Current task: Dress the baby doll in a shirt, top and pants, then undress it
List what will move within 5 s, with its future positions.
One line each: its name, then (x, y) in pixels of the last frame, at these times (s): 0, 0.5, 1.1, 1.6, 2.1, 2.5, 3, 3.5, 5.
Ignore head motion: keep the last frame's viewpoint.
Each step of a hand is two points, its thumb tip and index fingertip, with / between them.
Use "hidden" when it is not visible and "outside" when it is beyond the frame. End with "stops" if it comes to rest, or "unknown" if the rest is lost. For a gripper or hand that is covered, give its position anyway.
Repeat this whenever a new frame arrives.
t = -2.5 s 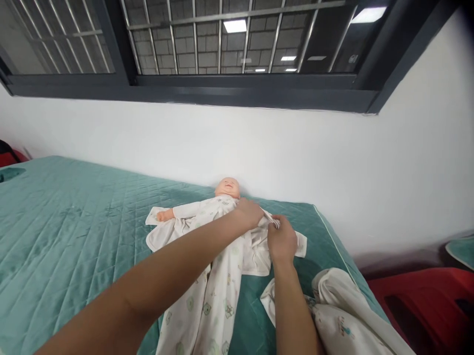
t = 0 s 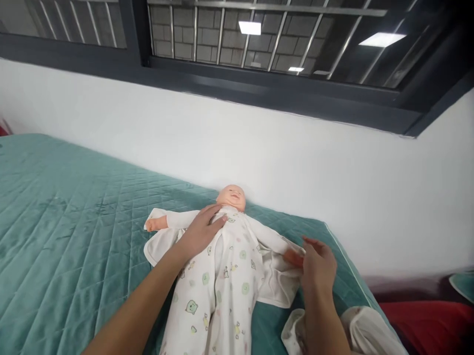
white pants with green and pink prints: (218, 286) (213, 298) (200, 349) outside outside (206, 346) outside outside hidden
left hand: (226, 216)/(229, 208) (228, 240)/(229, 224) (217, 237)/(221, 235) (191, 276)/(187, 276) (187, 291)/(187, 288) (200, 258)/(199, 262) (186, 311)/(169, 339) outside unknown

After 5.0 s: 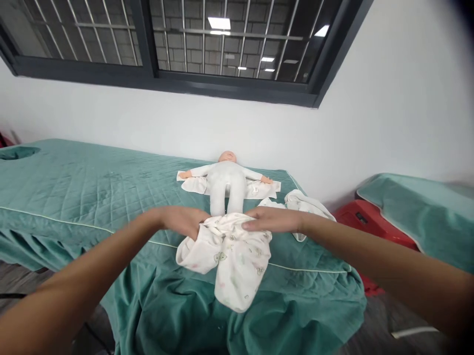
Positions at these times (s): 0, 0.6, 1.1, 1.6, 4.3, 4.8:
baby doll: (227, 177) (227, 177) (227, 177) hidden (155, 162) (157, 165)
white pants with green and pink prints: (230, 251) (238, 205) (294, 203) (244, 208) (187, 196) (207, 200)
cream baby shirt: (258, 189) (258, 189) (258, 189) (258, 189) (258, 189) (232, 185)
left hand: (210, 247)/(224, 241) (224, 168)/(229, 161) unknown
right hand: (242, 226)/(240, 234) (277, 149)/(256, 159) unknown

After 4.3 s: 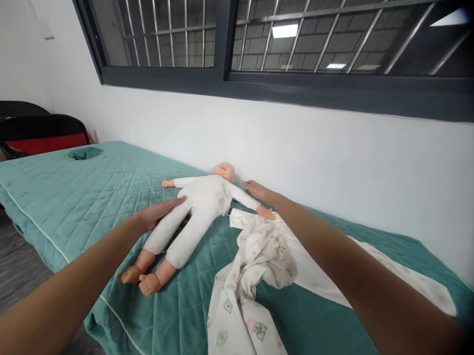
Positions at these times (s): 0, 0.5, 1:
white pants with green and pink prints: (248, 281) (307, 341) outside
cream baby shirt: (311, 261) (344, 284) hidden

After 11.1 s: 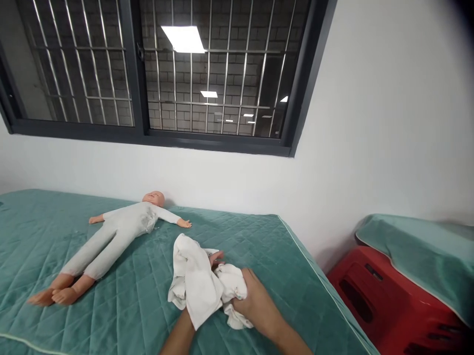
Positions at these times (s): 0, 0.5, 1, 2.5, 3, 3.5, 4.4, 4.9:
white baby top with teal prints: (193, 278) (193, 279) (195, 279) (179, 269) (179, 299) (212, 244) (216, 287) (218, 276)
white pants with teal prints: (233, 291) (313, 294) (314, 297) (313, 304) stops
left hand: (223, 272)/(223, 252) (213, 257)/(223, 261) (202, 345)/(220, 351) (186, 196)/(179, 205) (217, 223)/(208, 231) (167, 221)/(171, 218) (201, 267)/(205, 263) (205, 247)/(200, 233)
right hand: (237, 295)/(232, 279) (320, 299)/(325, 293) (317, 309)/(326, 286) (309, 273)/(317, 290) (205, 239)/(200, 234) (257, 219)/(252, 220) (224, 267)/(233, 259) (226, 251)/(235, 236)

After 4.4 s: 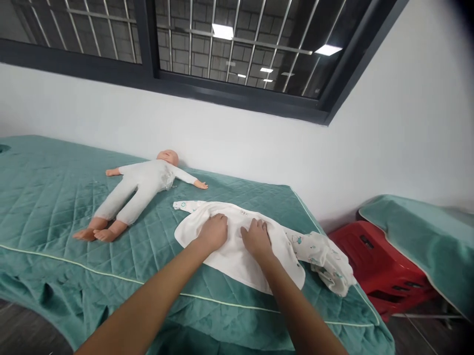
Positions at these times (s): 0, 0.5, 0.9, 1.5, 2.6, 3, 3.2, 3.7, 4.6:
white baby top with teal prints: (236, 242) (237, 233) (235, 219) (233, 222) (234, 218) stops
left hand: (224, 225)/(226, 222) (227, 209)/(222, 196) (226, 200)/(222, 189) (226, 198)/(218, 192) (225, 211)/(216, 202) (225, 215)/(217, 205) (224, 216)/(216, 206) (222, 227)/(221, 216) (181, 192)/(180, 187)
right hand: (244, 227)/(252, 222) (247, 214)/(256, 202) (245, 204)/(252, 192) (243, 205)/(249, 199) (245, 211)/(252, 205) (246, 215)/(253, 208) (247, 217)/(254, 210) (246, 235)/(252, 224) (213, 205)/(219, 196)

